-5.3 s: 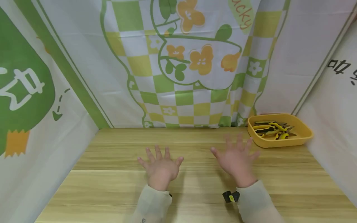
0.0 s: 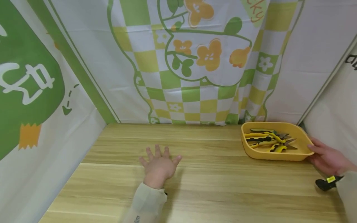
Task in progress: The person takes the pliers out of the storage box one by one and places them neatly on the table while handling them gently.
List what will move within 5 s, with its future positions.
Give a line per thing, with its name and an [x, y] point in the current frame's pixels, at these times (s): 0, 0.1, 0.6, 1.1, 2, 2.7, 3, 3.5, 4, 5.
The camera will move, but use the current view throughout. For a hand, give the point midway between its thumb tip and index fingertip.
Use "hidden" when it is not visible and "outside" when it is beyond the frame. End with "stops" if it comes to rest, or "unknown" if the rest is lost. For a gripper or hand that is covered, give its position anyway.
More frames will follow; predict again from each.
yellow plastic storage box: [277, 141] [276, 142] [267, 146] [253, 151] [228, 159] [215, 168] [211, 174] [207, 184] [207, 185] [205, 190]
left hand: [170, 150] [169, 150] [169, 149] [175, 150] [180, 160] [169, 174] [167, 178] [165, 183] [162, 181] [160, 180]
right hand: [298, 140] [297, 140] [288, 144] [273, 146] [250, 154] [239, 164] [236, 171] [233, 181] [233, 170] [231, 181]

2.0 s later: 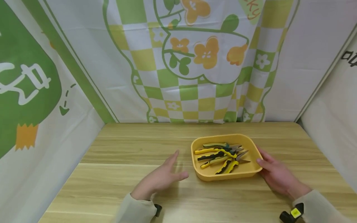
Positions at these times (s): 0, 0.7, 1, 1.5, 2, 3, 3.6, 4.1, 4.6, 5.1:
yellow plastic storage box: [226, 157] [213, 166] [209, 172] [205, 182] [205, 183] [203, 188] stops
left hand: [178, 159] [167, 172] [165, 177] [164, 182] [160, 180] [159, 179] [157, 178] [157, 174] [159, 174] [159, 166]
right hand: [248, 152] [237, 162] [234, 169] [232, 178] [231, 168] [229, 179] [230, 186] stops

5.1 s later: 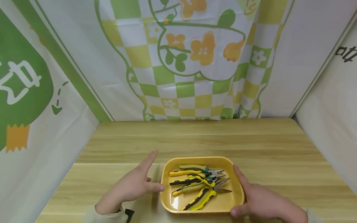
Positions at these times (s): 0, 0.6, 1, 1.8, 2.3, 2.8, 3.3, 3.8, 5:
yellow and black needle-nose pliers: [209, 188] [209, 188] [209, 188] [209, 188] [209, 188] [209, 188] [209, 188] [208, 188] [203, 158]
left hand: [157, 164] [164, 151] [174, 153] [185, 158] [186, 159] [192, 165] [195, 168] [195, 176] [183, 151]

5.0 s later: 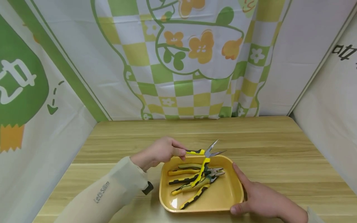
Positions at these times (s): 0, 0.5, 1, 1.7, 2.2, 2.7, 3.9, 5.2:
yellow and black needle-nose pliers: [203, 157] [183, 139] [149, 133] [123, 155] [122, 163] hidden [121, 164] [103, 159]
left hand: [182, 150] [163, 139] [131, 137] [106, 158] [105, 166] unknown

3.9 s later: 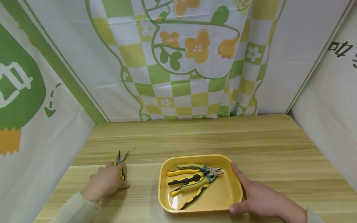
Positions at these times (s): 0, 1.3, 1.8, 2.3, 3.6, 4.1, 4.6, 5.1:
yellow and black needle-nose pliers: [119, 165] [101, 161] [87, 163] [78, 165] hidden [73, 171] stops
left hand: [125, 172] [103, 165] [88, 166] [78, 168] unknown

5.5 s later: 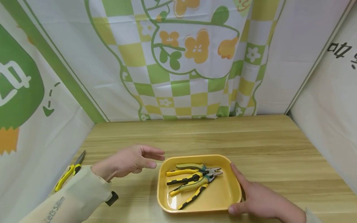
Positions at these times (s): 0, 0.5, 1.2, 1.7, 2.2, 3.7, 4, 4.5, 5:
olive green handled pliers: [200, 173] [200, 173] [200, 173] [200, 173] [203, 175] [203, 173] [199, 162] [181, 149] [159, 140]
left hand: [157, 158] [169, 166] [175, 163] [178, 166] [178, 163] [177, 165] [169, 157] [153, 153] [135, 150]

